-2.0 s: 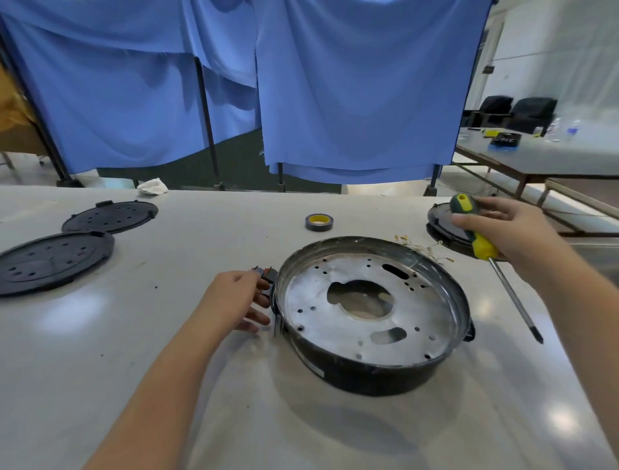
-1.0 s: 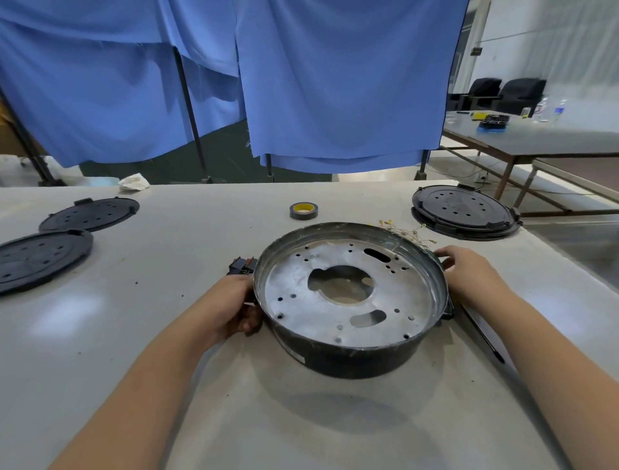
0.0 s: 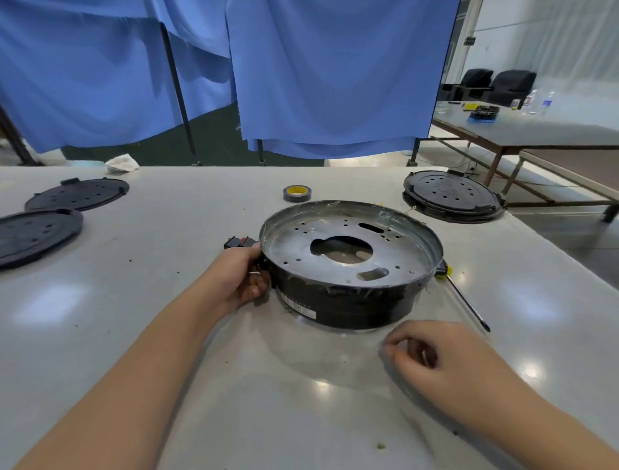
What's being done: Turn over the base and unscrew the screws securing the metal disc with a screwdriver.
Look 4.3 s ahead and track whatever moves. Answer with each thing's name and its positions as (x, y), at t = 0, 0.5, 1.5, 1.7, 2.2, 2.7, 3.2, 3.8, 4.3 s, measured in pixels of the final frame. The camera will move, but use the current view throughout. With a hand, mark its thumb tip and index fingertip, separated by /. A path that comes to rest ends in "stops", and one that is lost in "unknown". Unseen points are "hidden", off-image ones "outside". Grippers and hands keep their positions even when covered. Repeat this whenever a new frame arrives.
perforated metal disc: (349, 246) (346, 242) (342, 239) (342, 243) (339, 244) (336, 234) (334, 231) (333, 222) (329, 244)
black plastic outer ring: (348, 278) (344, 272) (341, 269) (341, 273) (338, 275) (335, 268) (333, 265) (333, 258) (329, 277)
left hand: (263, 254)/(266, 259) (261, 242)/(264, 255) (258, 243)/(261, 252) (259, 245)/(262, 252) (259, 251)/(261, 256) (254, 248)/(251, 255) (251, 244)/(252, 253) (250, 243)/(252, 249) (242, 250)/(237, 264)
right hand: (386, 351)/(383, 353) (315, 328)/(304, 304) (289, 332)/(292, 328) (324, 341)/(323, 338) (426, 293)/(423, 293) (418, 300)/(411, 293) (395, 291)/(383, 289) (400, 280)/(392, 276) (407, 287)/(394, 275)

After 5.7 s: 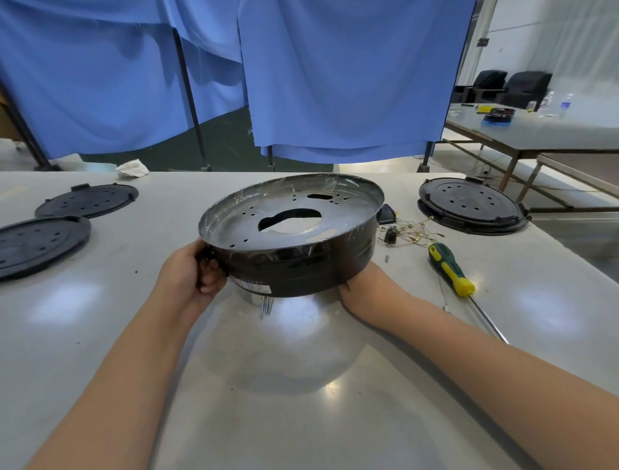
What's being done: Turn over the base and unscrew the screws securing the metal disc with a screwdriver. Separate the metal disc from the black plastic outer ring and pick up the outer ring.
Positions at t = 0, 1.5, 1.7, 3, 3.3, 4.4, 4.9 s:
perforated metal disc: (291, 216) (336, 251) (345, 257) (362, 276) (362, 268) (269, 193) (265, 223)
black plastic outer ring: (294, 252) (338, 285) (345, 291) (364, 314) (364, 314) (364, 293) (364, 290)
left hand: (212, 246)/(208, 255) (249, 260)/(243, 277) (256, 262)/(251, 281) (289, 260)/(277, 267) (270, 287)/(275, 286) (235, 224)/(241, 225) (241, 242)/(237, 241)
right hand: (341, 276)/(335, 280) (434, 296)/(441, 292) (442, 290)/(439, 287) (446, 256)/(440, 259) (443, 231)/(436, 235) (319, 370)/(322, 330) (324, 347)/(336, 347)

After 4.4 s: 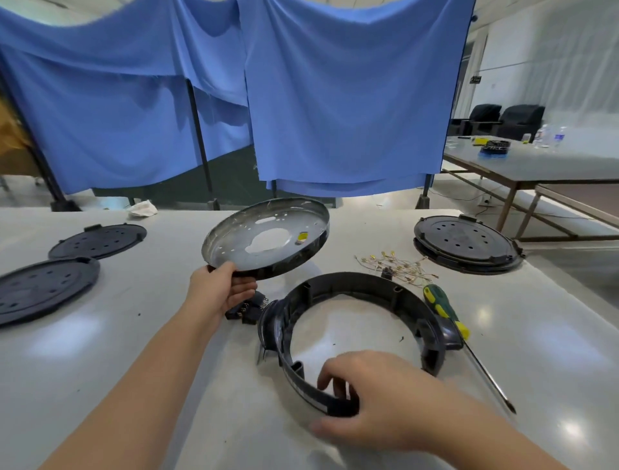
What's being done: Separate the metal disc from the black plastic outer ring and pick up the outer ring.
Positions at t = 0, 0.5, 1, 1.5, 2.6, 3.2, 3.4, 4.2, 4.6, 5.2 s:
perforated metal disc: (268, 238) (264, 266) (264, 268) stops
black plastic outer ring: (358, 339) (358, 336) (364, 329) (370, 312) (382, 273) (373, 271) (371, 271) (340, 283) (348, 302) (363, 302)
left hand: (235, 268)/(241, 269) (240, 286)/(237, 284) (238, 288)/(229, 279) (237, 280)/(238, 270) (297, 288)/(299, 267) (295, 294)/(295, 273) (295, 291)/(297, 274) (446, 355)/(444, 322) (441, 356)/(448, 328) (410, 348)/(428, 346)
right hand: (310, 424)/(315, 380) (315, 400)/(328, 398) (338, 374)/(369, 385) (351, 317)/(374, 334) (431, 189)/(415, 225) (425, 190)/(407, 223) (449, 206)/(417, 253) (453, 239)/(409, 286) (469, 257)/(430, 298) (443, 260)/(427, 302)

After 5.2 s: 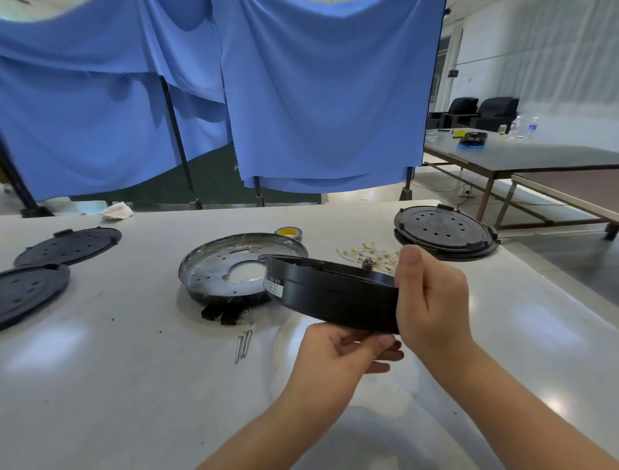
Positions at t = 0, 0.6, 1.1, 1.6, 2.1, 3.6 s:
black plastic outer ring: (340, 293) (340, 298) (344, 306) (339, 317) (342, 343) (328, 349)
left hand: (387, 335)/(403, 331) (382, 341)/(402, 341) (331, 309)/(364, 342) (307, 344)/(325, 353) (255, 363)/(271, 352) (252, 310)/(267, 316)
right hand: (413, 244)/(401, 289) (404, 253)/(398, 296) (387, 265)/(389, 305) (350, 271)/(374, 298) (395, 300)/(391, 301) (412, 340)/(404, 324)

